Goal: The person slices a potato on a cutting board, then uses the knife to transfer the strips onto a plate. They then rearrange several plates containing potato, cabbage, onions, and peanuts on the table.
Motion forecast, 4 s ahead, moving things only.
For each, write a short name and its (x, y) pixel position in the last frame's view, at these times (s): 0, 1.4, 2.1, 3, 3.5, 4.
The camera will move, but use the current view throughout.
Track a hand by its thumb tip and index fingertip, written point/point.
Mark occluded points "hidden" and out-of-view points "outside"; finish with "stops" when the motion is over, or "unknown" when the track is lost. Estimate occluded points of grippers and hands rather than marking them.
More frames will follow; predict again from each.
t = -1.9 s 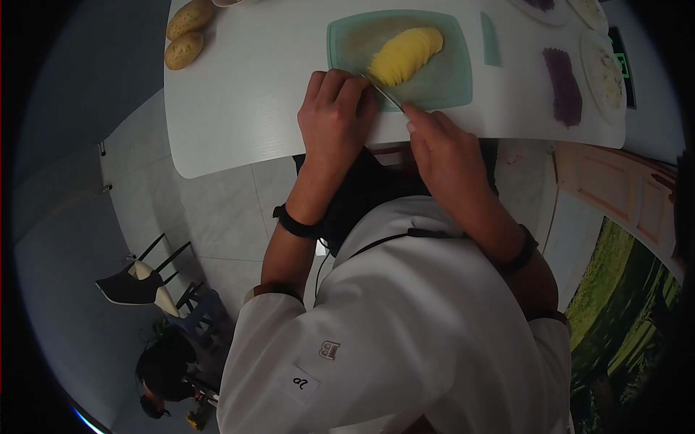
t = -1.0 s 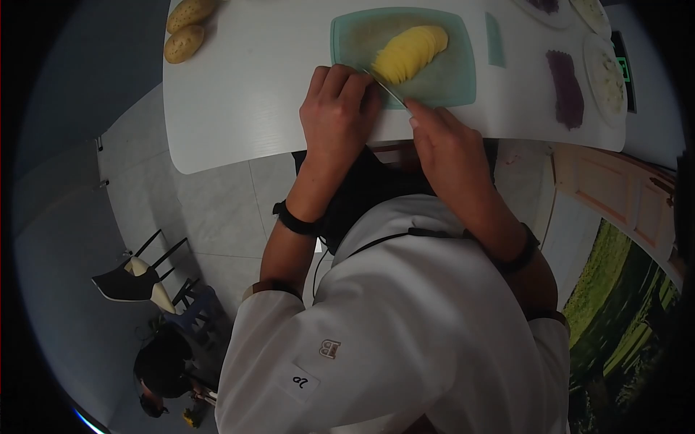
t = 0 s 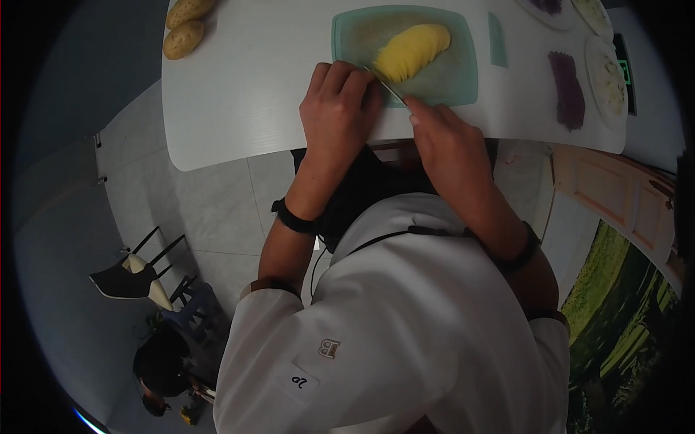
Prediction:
knife with teal handle: (395, 93) (397, 93) (411, 93) (439, 80) (449, 74) (469, 43)
left hand: (368, 85)/(369, 79) (373, 83)/(374, 77) (374, 83)/(373, 78) (389, 86)/(375, 62) (406, 82)/(382, 47) (419, 84)/(376, 16)
right hand: (416, 122)/(409, 100) (413, 118)/(411, 98) (428, 125)/(421, 104) (460, 117)/(453, 99) (469, 112)/(461, 93) (485, 78)/(478, 60)

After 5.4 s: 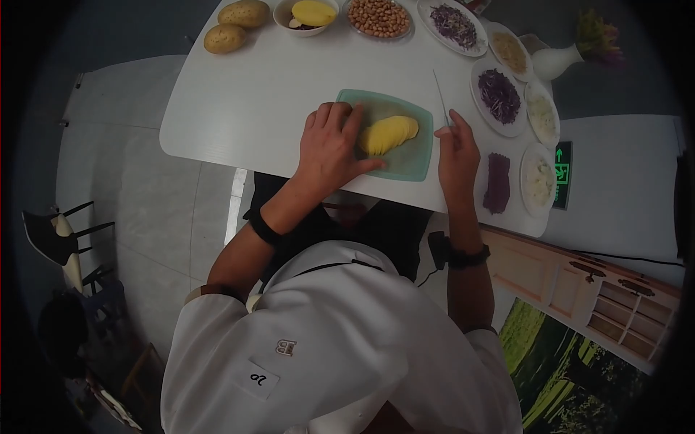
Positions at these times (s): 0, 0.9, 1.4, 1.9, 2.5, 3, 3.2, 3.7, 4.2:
knife with teal handle: (444, 109) (385, 108) (383, 113) (388, 108) (397, 98) (405, 102) (407, 108) (414, 113) (417, 117)
left hand: (377, 165)/(360, 101) (382, 159)/(354, 159) (377, 158)/(352, 162) unknown
right hand: (445, 130)/(452, 113) (406, 104)/(390, 103) (409, 107)/(389, 104) (412, 109)/(392, 103) (416, 105)/(398, 96) (434, 120)/(424, 106) (434, 128)/(426, 114) (439, 135)/(430, 119) (441, 140)/(433, 122)

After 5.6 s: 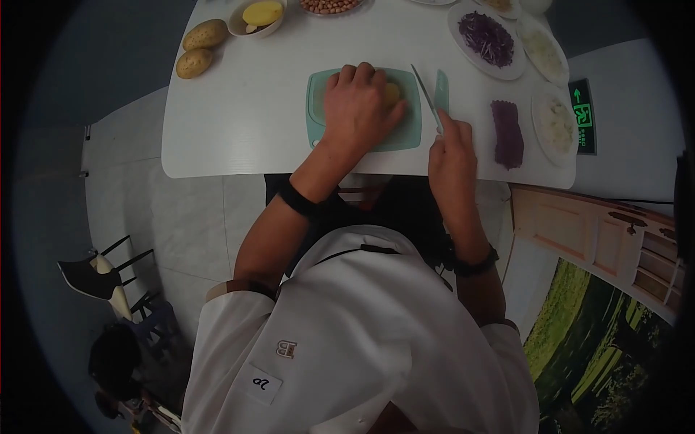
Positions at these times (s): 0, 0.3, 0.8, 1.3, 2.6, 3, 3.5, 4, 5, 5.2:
knife with teal handle: (430, 104) (434, 105) (414, 102) (408, 109) (432, 81) (414, 60) (402, 55) (387, 60) (377, 67) (375, 69)
sliced peeled potato: (389, 94) (389, 93) (376, 102) (384, 94) (368, 106) (368, 106) (368, 107) (367, 107) (361, 110) (360, 111)
left hand: (398, 103)/(381, 79) (393, 103)/(382, 84) (387, 129)/(371, 74) (392, 123)/(396, 84) (345, 142)/(327, 79) (332, 146)/(317, 90) (357, 142)/(338, 99) (364, 138)/(349, 104) (356, 137)/(341, 109) (354, 138)/(341, 111)
right hand: (440, 140)/(441, 111) (445, 140)/(446, 113) (426, 137)/(426, 111) (414, 145)/(421, 119) (431, 112)/(430, 103) (424, 94)/(420, 86) (397, 82)/(409, 76) (383, 88)/(401, 78) (373, 93)/(390, 89) (373, 95)/(390, 90)

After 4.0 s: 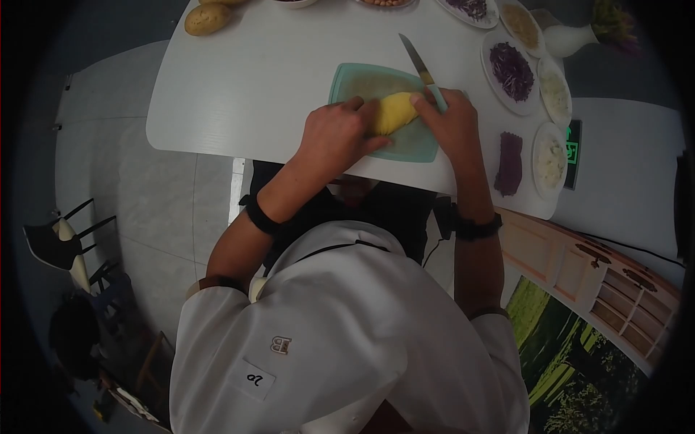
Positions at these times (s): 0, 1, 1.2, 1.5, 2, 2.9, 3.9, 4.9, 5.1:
knife with teal handle: (422, 71) (413, 75) (410, 76) (406, 78) (404, 78) (417, 81) (430, 87) (438, 117) (430, 121)
left hand: (383, 144)/(376, 105) (375, 140)/(368, 109) (373, 141)/(366, 111) (372, 142)/(364, 111) (372, 144)/(364, 108) (397, 139)/(408, 94) (402, 132)/(410, 89) (397, 134)/(410, 114) (400, 133)/(414, 119)
right hand: (413, 98)/(429, 91) (404, 101)/(417, 99) (403, 103)/(417, 100) (400, 105)/(413, 100) (402, 103)/(414, 100) (418, 115)/(419, 103) (420, 119)/(423, 111) (440, 154)/(443, 126) (437, 157)/(439, 128)

